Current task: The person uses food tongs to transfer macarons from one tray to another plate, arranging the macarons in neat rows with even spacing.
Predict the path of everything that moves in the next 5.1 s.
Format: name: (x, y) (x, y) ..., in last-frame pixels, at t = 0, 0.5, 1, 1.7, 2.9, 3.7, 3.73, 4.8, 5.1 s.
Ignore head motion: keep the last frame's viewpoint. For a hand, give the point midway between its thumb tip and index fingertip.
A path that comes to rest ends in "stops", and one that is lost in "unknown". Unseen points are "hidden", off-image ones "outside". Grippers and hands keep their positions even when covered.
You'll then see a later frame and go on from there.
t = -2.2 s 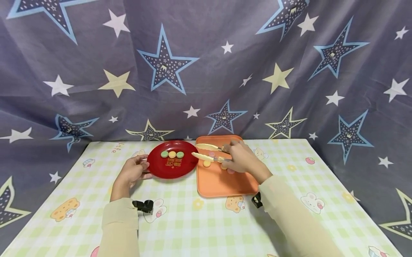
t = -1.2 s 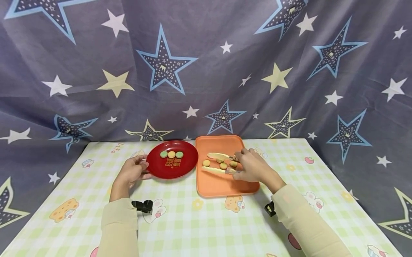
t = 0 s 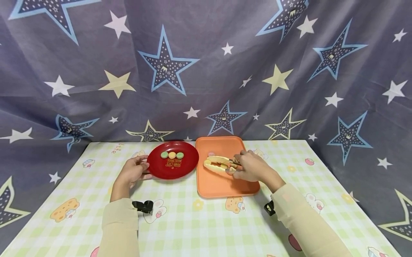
cream-tipped food tongs: (225, 165) (218, 158) (200, 158) (182, 158) (180, 162) (190, 156) (191, 156) (232, 160) (242, 165)
yellow macaron: (207, 163) (200, 154) (181, 156) (165, 157) (163, 161) stops
right hand: (229, 169) (223, 162) (207, 162) (188, 160) (184, 165) (193, 159) (195, 159) (236, 163) (248, 168)

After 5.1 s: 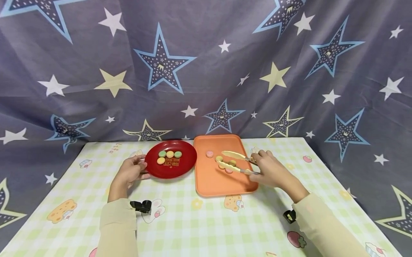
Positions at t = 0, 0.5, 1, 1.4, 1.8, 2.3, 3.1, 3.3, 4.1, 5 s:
cream-tipped food tongs: (240, 163) (249, 170) (250, 175) (249, 175) (249, 176) (249, 172) (229, 162) (223, 161) (203, 161) (190, 159)
pink macaron: (229, 170) (229, 170) (229, 170) (229, 169) (229, 169) (229, 166) (208, 157) (202, 157) (183, 158) (171, 158)
right hand: (246, 167) (254, 173) (254, 178) (254, 179) (254, 179) (255, 174) (235, 166) (229, 166) (211, 165) (195, 162)

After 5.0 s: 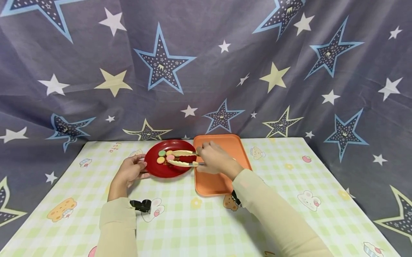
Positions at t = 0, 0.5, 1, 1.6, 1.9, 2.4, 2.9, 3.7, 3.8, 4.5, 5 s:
cream-tipped food tongs: (189, 158) (186, 160) (185, 160) (191, 158) (197, 155) (212, 155) (227, 160) (239, 168) stops
right hand: (194, 161) (192, 162) (190, 164) (195, 161) (201, 160) (215, 159) (229, 162) (242, 172) stops

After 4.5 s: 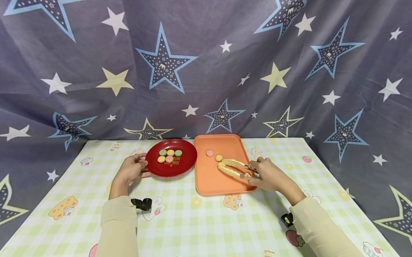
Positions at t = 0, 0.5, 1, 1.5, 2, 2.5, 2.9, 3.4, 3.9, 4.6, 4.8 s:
cream-tipped food tongs: (241, 170) (240, 168) (236, 163) (227, 159) (217, 158) (207, 159) (201, 159) (195, 159) (193, 158) (194, 158) (196, 157)
yellow macaron: (221, 165) (221, 163) (216, 158) (207, 154) (197, 155) (188, 156) (183, 156) (178, 158) stops
right hand: (245, 174) (244, 172) (240, 168) (233, 165) (223, 164) (213, 164) (205, 162) (199, 162) (195, 162) (197, 161) (199, 160)

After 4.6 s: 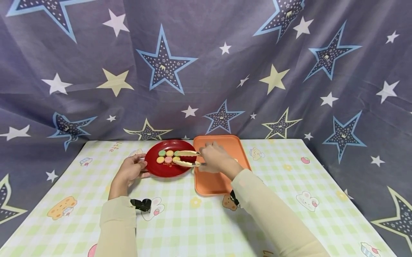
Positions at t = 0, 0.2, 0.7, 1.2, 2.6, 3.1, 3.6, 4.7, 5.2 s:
cream-tipped food tongs: (193, 158) (196, 157) (206, 156) (221, 157) (249, 167) (249, 167) (248, 165) (223, 162) (208, 161)
yellow macaron: (232, 163) (232, 163) (232, 163) (232, 163) (232, 163) (232, 162) (230, 160) (205, 158) (189, 158)
right hand: (196, 162) (198, 161) (210, 160) (225, 162) (255, 173) (255, 173) (251, 171) (231, 169) (215, 167)

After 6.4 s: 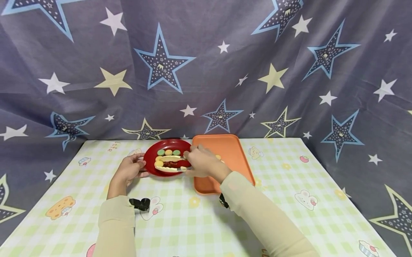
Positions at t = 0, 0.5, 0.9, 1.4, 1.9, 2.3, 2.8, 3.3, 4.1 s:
cream-tipped food tongs: (177, 164) (175, 165) (176, 164) (190, 158) (211, 155) (227, 158) (235, 161) stops
right hand: (182, 166) (179, 166) (180, 166) (194, 161) (215, 158) (230, 162) (238, 166) stops

